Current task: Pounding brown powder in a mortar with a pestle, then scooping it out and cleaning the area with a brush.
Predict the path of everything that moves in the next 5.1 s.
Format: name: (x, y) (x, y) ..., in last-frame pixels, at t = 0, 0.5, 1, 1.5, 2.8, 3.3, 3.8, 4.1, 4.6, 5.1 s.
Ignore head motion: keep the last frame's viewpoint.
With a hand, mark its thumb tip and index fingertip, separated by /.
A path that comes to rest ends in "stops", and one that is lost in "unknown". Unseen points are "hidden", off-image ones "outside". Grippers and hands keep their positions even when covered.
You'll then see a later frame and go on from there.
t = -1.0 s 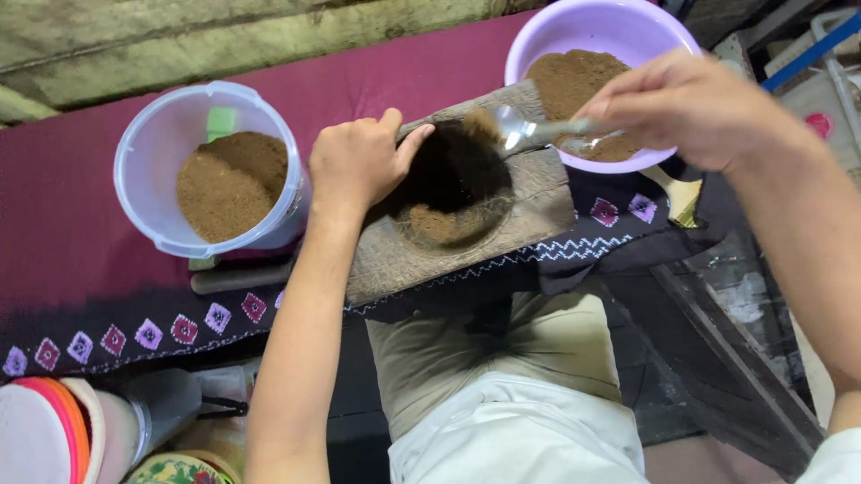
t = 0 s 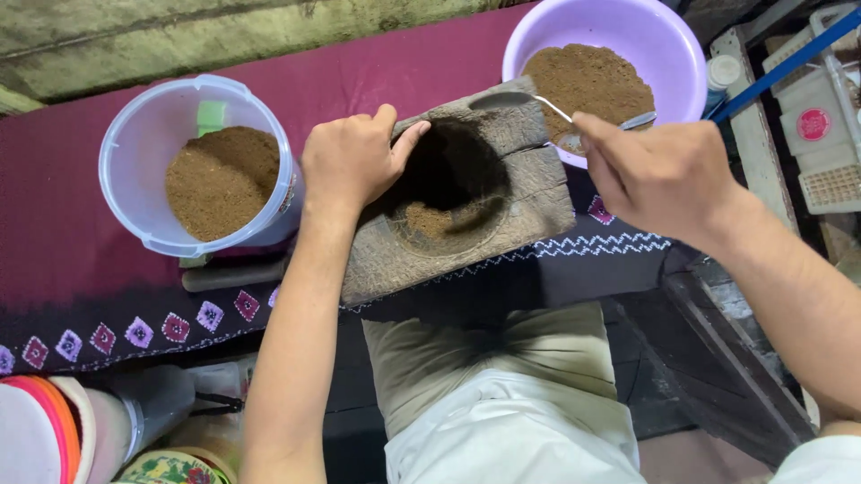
metal spoon: (533, 98) (472, 152) (462, 172) (455, 222) (678, 52) (460, 163) (462, 207) (452, 239) (469, 228) (657, 49)
wooden block mortar: (452, 192) (443, 194) (439, 197) (440, 197) (445, 190) (436, 195) (433, 196) (437, 198) (444, 204) (447, 200)
left hand: (427, 125)/(376, 145) (424, 126)/(376, 139) (425, 129)/(379, 140) (424, 131)/(381, 144) (422, 122)/(370, 140) (422, 138)/(376, 141) (418, 137)/(375, 141) (420, 139)/(375, 144) (427, 149)/(380, 152) (421, 136)/(373, 153)
right hand: (592, 142)/(578, 122) (532, 189)/(512, 164) (518, 186)/(478, 167) (485, 225)/(490, 239) (690, 81)/(704, 80) (523, 207)/(483, 167) (495, 225)/(496, 209) (477, 241)/(480, 251) (512, 223)/(499, 237) (688, 64)/(674, 60)

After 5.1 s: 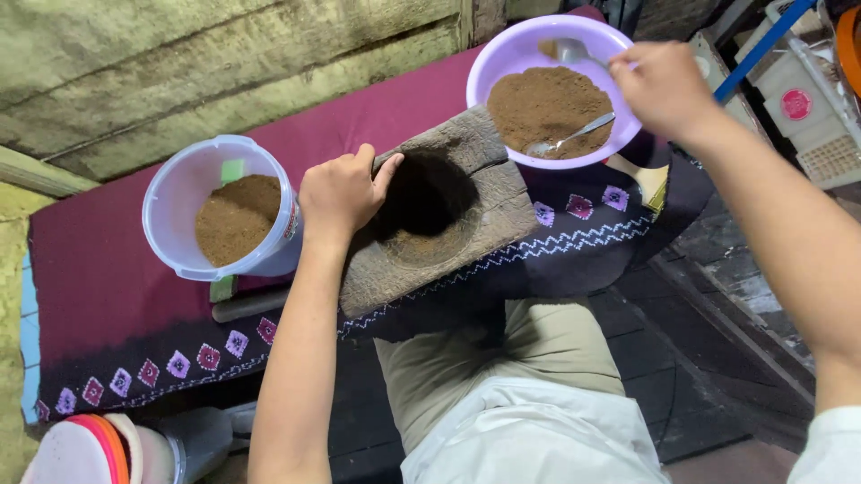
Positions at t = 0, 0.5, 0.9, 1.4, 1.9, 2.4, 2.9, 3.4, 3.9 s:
metal spoon: (589, 58) (480, 127) (422, 224) (441, 224) (436, 227) (449, 232) (449, 215) (425, 205) (423, 200)
right hand: (616, 65)/(607, 65) (527, 141)/(497, 133) (454, 232)/(457, 233) (481, 227)/(481, 232) (487, 226)/(489, 232) (506, 230)/(510, 234) (502, 210)/(493, 210) (474, 202)/(469, 213) (449, 207)/(474, 214)

